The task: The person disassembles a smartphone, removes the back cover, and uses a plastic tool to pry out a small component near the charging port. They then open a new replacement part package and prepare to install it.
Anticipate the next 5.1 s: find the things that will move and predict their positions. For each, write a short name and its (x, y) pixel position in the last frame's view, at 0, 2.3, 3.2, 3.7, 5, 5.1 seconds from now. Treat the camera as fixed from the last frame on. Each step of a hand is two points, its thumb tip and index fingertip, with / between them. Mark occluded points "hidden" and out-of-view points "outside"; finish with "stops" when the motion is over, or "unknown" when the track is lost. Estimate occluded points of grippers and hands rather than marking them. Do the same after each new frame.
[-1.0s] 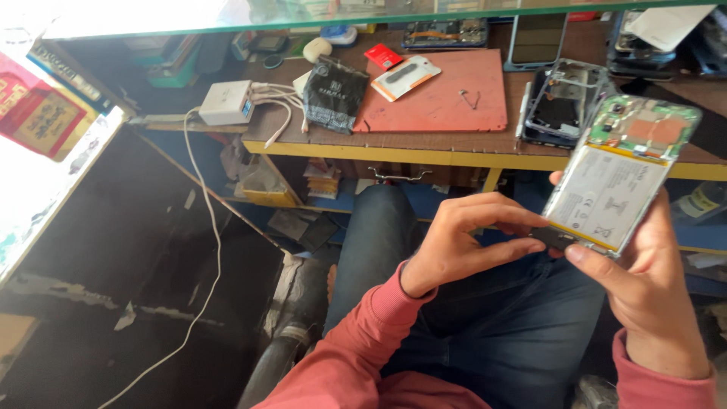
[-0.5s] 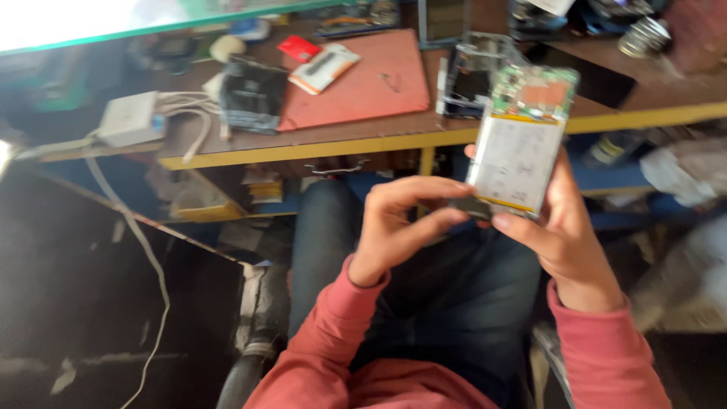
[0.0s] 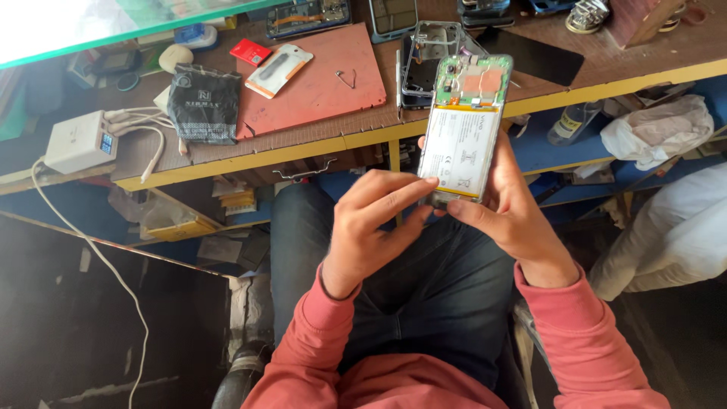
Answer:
opened smartphone with exposed battery: (465, 134) (343, 77) stops
small black charging port board: hidden hidden hidden (431, 210) (453, 203) (446, 209)
left hand: (427, 208)/(428, 183) (383, 59)/outside (344, 114)/(340, 104) (419, 215)/(412, 198) (275, 224)/(265, 216) (293, 226)/(284, 216)

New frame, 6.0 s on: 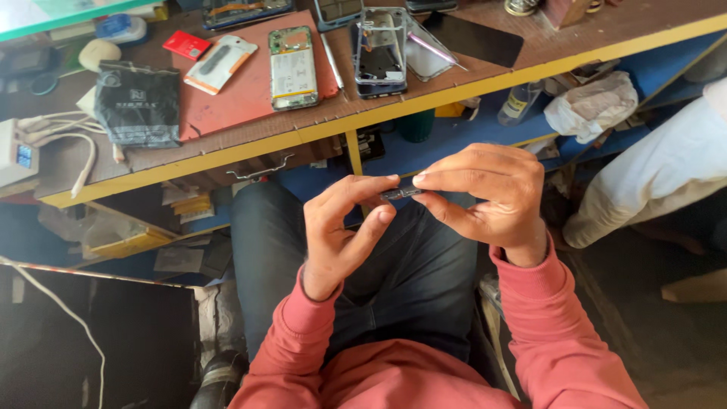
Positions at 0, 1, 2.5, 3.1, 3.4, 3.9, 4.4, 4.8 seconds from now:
left hand: (389, 204)/(389, 178) (391, 206)/(384, 191) (385, 205)/(382, 192) (384, 204)/(380, 188) stops

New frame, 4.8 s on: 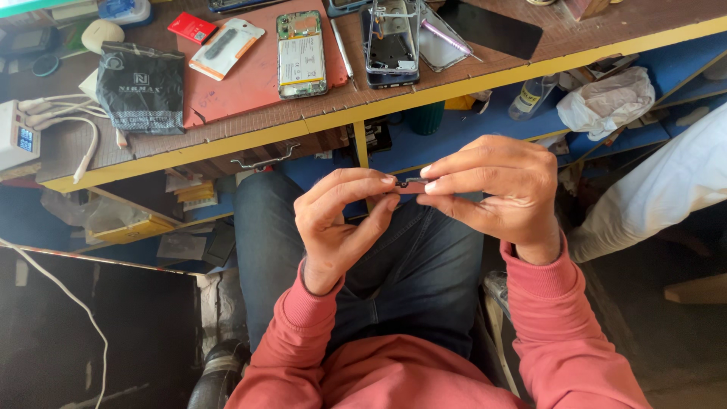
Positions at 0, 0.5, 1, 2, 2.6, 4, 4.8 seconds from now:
small black charging port board: (411, 186) (413, 195) (410, 198) (409, 200) (419, 217) (410, 203) (411, 203)
left hand: (395, 194)/(386, 180) (406, 194)/(404, 181) (413, 193)/(409, 178) (397, 205)/(360, 177) (415, 222)/(389, 200) (400, 210)/(371, 188) (404, 211)/(379, 186)
right hand: (423, 195)/(436, 182) (418, 203)/(438, 183) (413, 207)/(428, 190) (426, 186)/(425, 178) (417, 199)/(427, 199) (419, 201)/(433, 207) (421, 198)/(431, 198)

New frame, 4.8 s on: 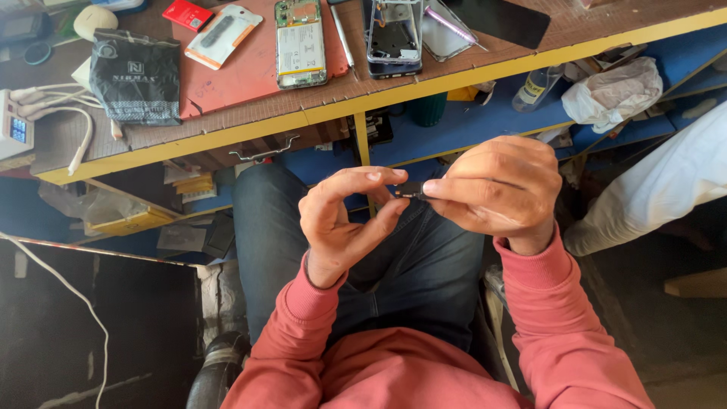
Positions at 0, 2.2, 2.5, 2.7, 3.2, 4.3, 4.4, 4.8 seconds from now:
small black charging port board: (412, 190) (412, 159) (408, 139) (406, 128) hidden (411, 158) (414, 135) (391, 151)
white and orange spare part packet: (224, 35) hidden (239, 51) (306, 99) (360, 206) (359, 220) stops
right hand: (422, 186)/(432, 184) (410, 186)/(418, 166) (415, 174)/(419, 148) (411, 163)/(412, 133) (397, 185)/(393, 179) (398, 178)/(410, 164) (423, 161)/(427, 149) (425, 193)/(407, 151)

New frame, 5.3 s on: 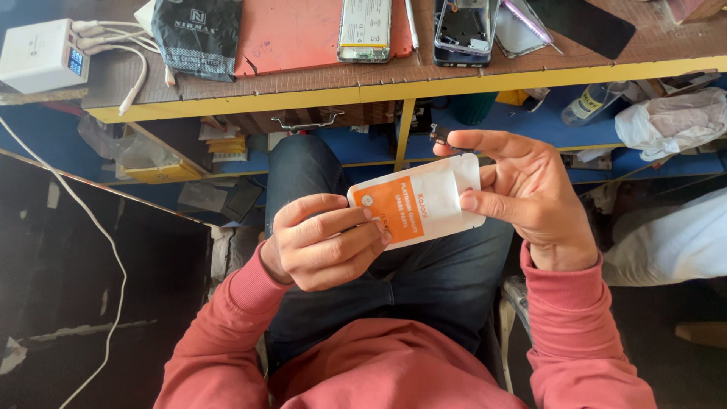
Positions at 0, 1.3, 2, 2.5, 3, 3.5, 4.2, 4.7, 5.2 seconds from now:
opened smartphone with exposed battery: (365, 19) (365, 19) (365, 19) (365, 19) (365, 19) (381, 18) (571, 61) (689, 108) (615, 115)
small black charging port board: (442, 135) (455, 116) (552, 92) (554, 102) (541, 116) (514, 127) (513, 120) (591, 137) (574, 147)
white and orange spare part packet: (416, 203) (442, 183) (375, 103) (285, 8) stops
left hand: (376, 230)/(378, 240) (376, 204)/(382, 199) (339, 141)/(332, 146) (290, 44)/(285, 42) (393, 55)/(360, 11) (387, 63)/outside (507, 149)/(511, 23) (582, 182)/(632, 79) (567, 155)/(598, 132)
right hand: (461, 203)/(456, 142) (475, 193)/(468, 122) (564, 109)/(567, 89) (554, 115)/(562, 96) (542, 124)/(554, 109) (517, 134)/(527, 125) (519, 133)/(524, 122) (607, 152)/(614, 132) (571, 156)/(567, 139)

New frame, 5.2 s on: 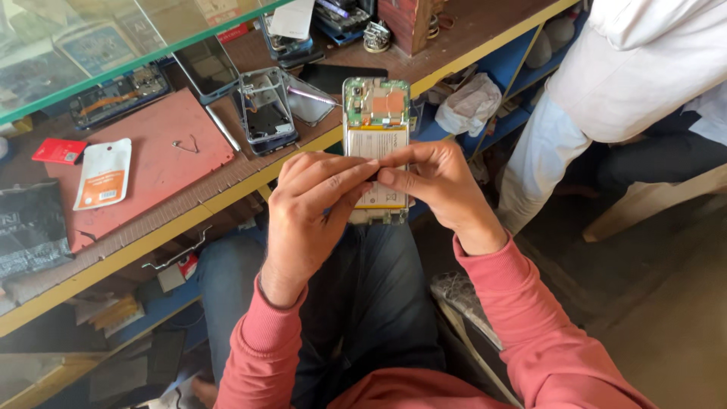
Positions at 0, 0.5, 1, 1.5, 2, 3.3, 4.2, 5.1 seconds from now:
opened smartphone with exposed battery: (376, 145) (384, 138) (381, 138) (375, 137) (354, 125) (353, 124) (354, 125) (360, 126)
small black charging port board: (376, 173) (361, 169) (365, 173) (401, 131) (470, 96) (473, 91) (483, 78) (383, 149)
left hand: (369, 184)/(372, 161) (359, 185)/(345, 162) (348, 179)/(328, 145) (352, 184)/(350, 155) (341, 176)/(336, 148) (343, 174)/(336, 141) (343, 176)/(335, 143) (353, 176)/(344, 143)
right hand: (384, 177)/(377, 165) (396, 168)/(388, 154) (386, 168)/(377, 160) (423, 136)/(419, 123) (473, 118)/(491, 99) (483, 100)/(493, 80) (506, 81)/(496, 75) (402, 146)/(386, 143)

